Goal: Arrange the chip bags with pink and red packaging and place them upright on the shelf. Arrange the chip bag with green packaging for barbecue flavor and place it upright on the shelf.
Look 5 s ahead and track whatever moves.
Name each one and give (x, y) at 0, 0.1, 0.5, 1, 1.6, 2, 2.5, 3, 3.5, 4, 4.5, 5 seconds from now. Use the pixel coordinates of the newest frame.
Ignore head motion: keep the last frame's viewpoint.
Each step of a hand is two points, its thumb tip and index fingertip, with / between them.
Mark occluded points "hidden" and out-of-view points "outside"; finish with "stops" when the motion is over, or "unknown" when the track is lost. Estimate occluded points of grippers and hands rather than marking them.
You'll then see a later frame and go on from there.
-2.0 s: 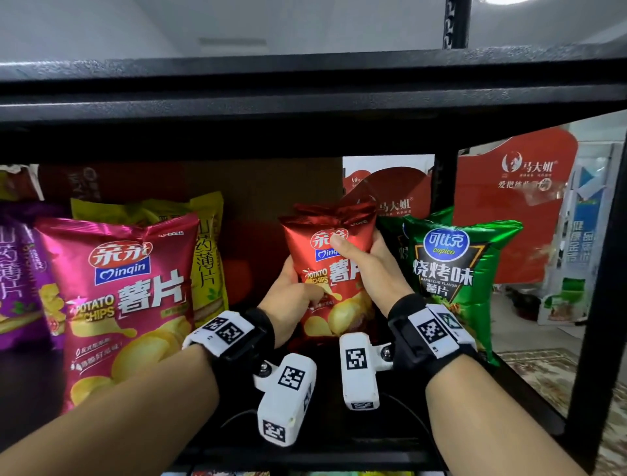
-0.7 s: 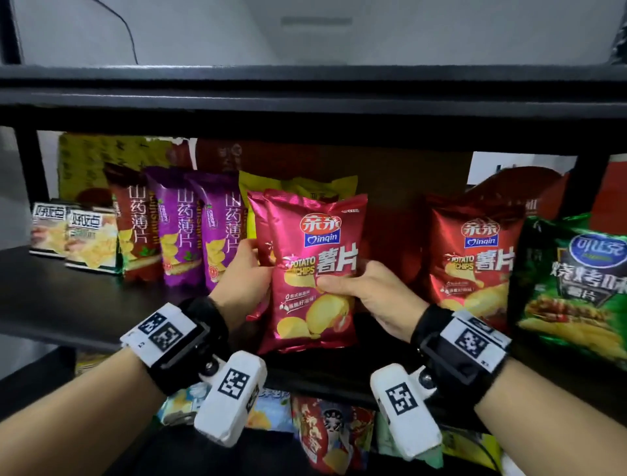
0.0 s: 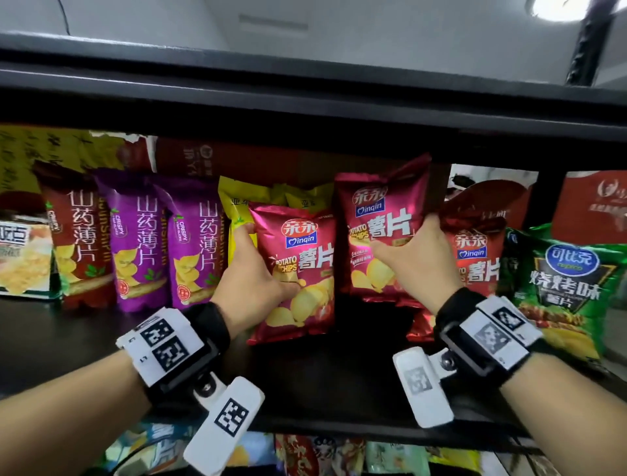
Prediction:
pink Qinqin potato chip bag: (380, 234) (375, 244) (363, 250) (342, 245) (342, 245) (342, 245) (342, 245) hidden hidden hidden hidden hidden
pink Qinqin potato chip bag: (296, 273) (294, 272) (295, 269) (327, 263) (375, 272) (376, 276) (374, 277) (384, 273) stops
yellow yam chip bag: (306, 198) (306, 198) (306, 198) (306, 198) (300, 247) (305, 247) (308, 253) (322, 259) stops
green Copico barbecue chip bag: (563, 294) (563, 294) (563, 294) (563, 294) (563, 294) (563, 294) (563, 294) (563, 294) (559, 291) (610, 292) (542, 325) (518, 326)
left hand: (299, 286)/(263, 230) (294, 287)/(261, 229) (307, 286)/(264, 242) (335, 291)/(304, 241) (314, 214)/(299, 192) (293, 220)/(308, 191) (317, 217)/(314, 196) (392, 204)/(394, 163) (501, 331)/(504, 315) (508, 333)/(497, 291) (548, 279)/(513, 259) (525, 347)/(490, 293)
right hand: (370, 239)/(408, 226) (364, 247)/(400, 235) (371, 259)/(380, 258) (328, 272)/(331, 251) (366, 270)/(370, 255) (370, 272)/(376, 258) (369, 274)/(381, 263) (504, 233)/(528, 210) (533, 281)/(576, 294) (576, 297)/outside (566, 271)/(527, 265) (562, 265)/(514, 259)

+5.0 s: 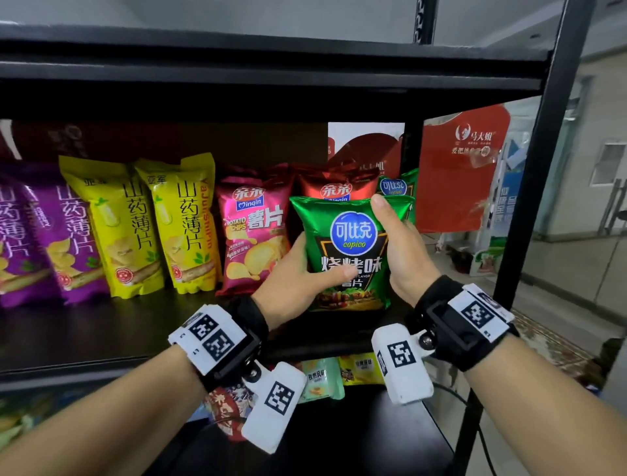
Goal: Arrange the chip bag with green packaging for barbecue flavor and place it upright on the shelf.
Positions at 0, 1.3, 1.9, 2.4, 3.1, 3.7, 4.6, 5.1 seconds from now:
green Copico barbecue chip bag: (351, 253) (346, 239) (350, 247) (347, 254) (347, 216) (374, 236) (351, 253) (298, 245)
green Copico barbecue chip bag: (399, 188) (399, 188) (399, 188) (399, 188) (399, 188) (399, 188) (399, 188) (393, 212)
left hand: (354, 268)/(339, 231) (334, 298)/(321, 259) (344, 270)/(325, 248) (335, 278)/(323, 253) (354, 257)/(320, 216) (352, 291)/(334, 251) (361, 282)/(328, 204) (300, 244)/(265, 202)
right hand: (367, 196)/(353, 199) (339, 297)/(351, 258) (367, 259)/(345, 256) (363, 259)/(352, 266) (372, 253)/(359, 213) (377, 228)/(352, 227) (347, 231)/(345, 213) (379, 226)/(396, 224)

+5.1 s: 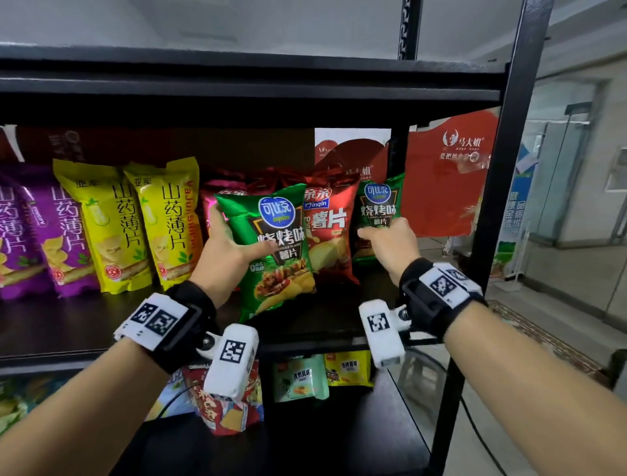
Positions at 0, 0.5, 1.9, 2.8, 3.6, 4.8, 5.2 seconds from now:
green Copico barbecue chip bag: (272, 247) (273, 243) (275, 242) (254, 234) stops
green Copico barbecue chip bag: (378, 216) (378, 212) (406, 243) (353, 219) (348, 227) (348, 184) (355, 225)
left hand: (276, 246)/(244, 205) (277, 243)/(244, 194) (292, 249)/(214, 193) (361, 215)/(324, 179) (364, 273)/(321, 204) (333, 261)/(347, 178) (370, 265)/(310, 173)
right hand: (357, 230)/(376, 228) (362, 225)/(394, 225) (383, 242)/(455, 225) (337, 256)/(383, 188) (391, 155)/(385, 191) (371, 169)/(328, 177) (343, 239)/(330, 209)

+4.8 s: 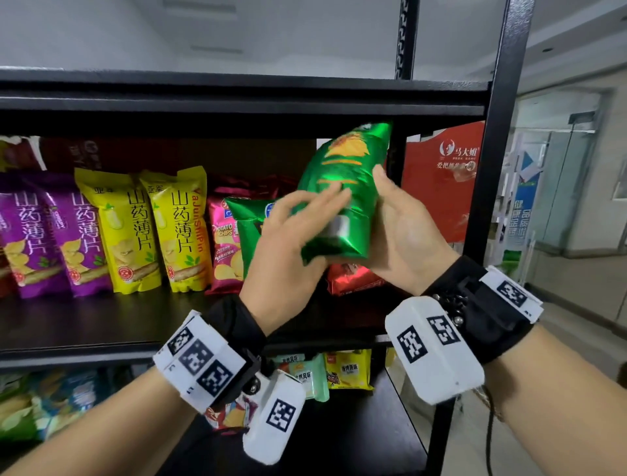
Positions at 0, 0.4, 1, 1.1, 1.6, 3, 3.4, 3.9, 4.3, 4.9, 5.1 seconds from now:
red Qinqin potato chip bag: (353, 279) (353, 279) (353, 279) (353, 279) (353, 279) (359, 264) (360, 255) (366, 214) (339, 206) (299, 195) (299, 195)
green Copico barbecue chip bag: (343, 191) (348, 230) (316, 222) (317, 227) (339, 208) (241, 221) (298, 247) (319, 254) (312, 251) (318, 258) (317, 256)
left hand: (330, 263)/(342, 186) (362, 265)/(308, 182) (350, 229)/(297, 180) (337, 223)/(312, 191) (310, 220)/(292, 199) (240, 219)/(236, 193) (280, 242)/(256, 218) (330, 264)/(276, 208) (315, 268)/(268, 215) (290, 250)/(215, 211) (280, 246)/(214, 211)
right hand: (364, 178)/(326, 185) (338, 242)/(328, 215) (344, 246)/(337, 182) (353, 223)/(347, 183) (331, 243)/(352, 197) (372, 235)/(404, 246) (369, 244)/(369, 248) (359, 236)/(368, 225) unknown

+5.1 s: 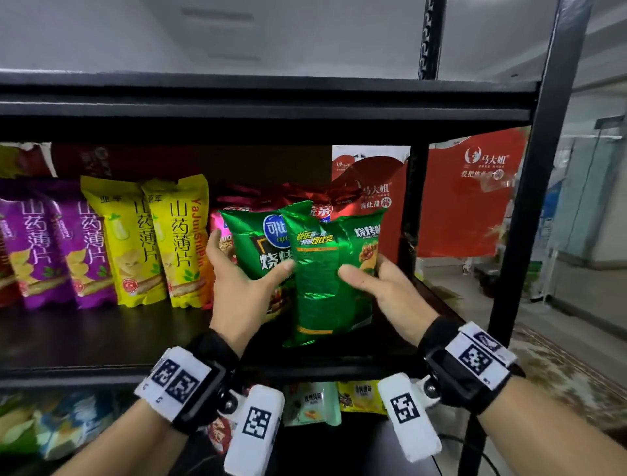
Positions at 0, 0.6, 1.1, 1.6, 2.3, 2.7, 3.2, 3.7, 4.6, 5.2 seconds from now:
green Copico barbecue chip bag: (263, 257) (299, 258) (301, 266) (323, 269) (322, 262) (322, 261) (390, 252) (390, 251) (384, 252) (385, 288)
green Copico barbecue chip bag: (333, 275) (389, 258) (385, 288) (420, 257) (398, 236) (380, 235) (375, 196) (387, 197) (406, 197) (418, 208)
left hand: (292, 262)/(222, 222) (316, 283)/(263, 227) (318, 293)/(270, 236) (337, 297)/(291, 234) (343, 284)/(296, 229) (342, 283)/(295, 228) (366, 212)/(330, 176) (385, 202)/(372, 206) (368, 189)/(384, 177) (362, 218)/(373, 217)
right hand: (341, 272)/(340, 256) (382, 259)/(417, 248) (380, 261)/(378, 258) (394, 261)/(447, 258) (386, 234)/(440, 237) (387, 240)/(400, 249) (376, 248)/(408, 233) (375, 249)/(390, 232) (385, 237)/(409, 226) (425, 254)/(415, 225)

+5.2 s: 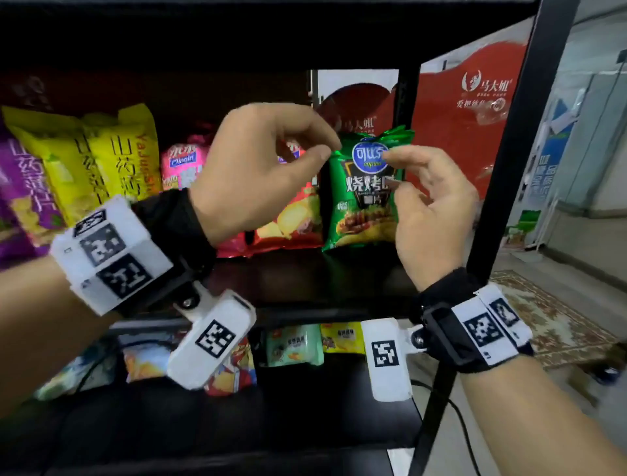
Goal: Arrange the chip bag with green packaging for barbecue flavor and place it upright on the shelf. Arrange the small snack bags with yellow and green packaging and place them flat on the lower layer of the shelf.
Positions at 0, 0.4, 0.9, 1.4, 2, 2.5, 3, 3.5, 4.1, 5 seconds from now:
small yellow snack packet: (343, 338) (343, 338) (343, 338) (337, 340) (292, 384) (294, 388) (307, 389) (308, 393) (306, 377) (317, 398)
left hand: (322, 145)/(336, 144) (315, 328)/(326, 330) (321, 383)/(329, 364) (321, 386)/(318, 358) (292, 387)/(284, 377) (279, 383)/(277, 399) (274, 394)/(278, 398) (279, 397)/(277, 407) (306, 387)/(304, 392) (296, 374)/(297, 380)
right hand: (401, 190)/(389, 155) (358, 333)/(340, 349) (359, 348)/(361, 335) (337, 348)/(348, 343) (333, 372)/(324, 386) (338, 375)/(332, 403) (343, 377)/(336, 404) (341, 379)/(337, 399) (330, 370)/(323, 369) (347, 385)/(333, 410)

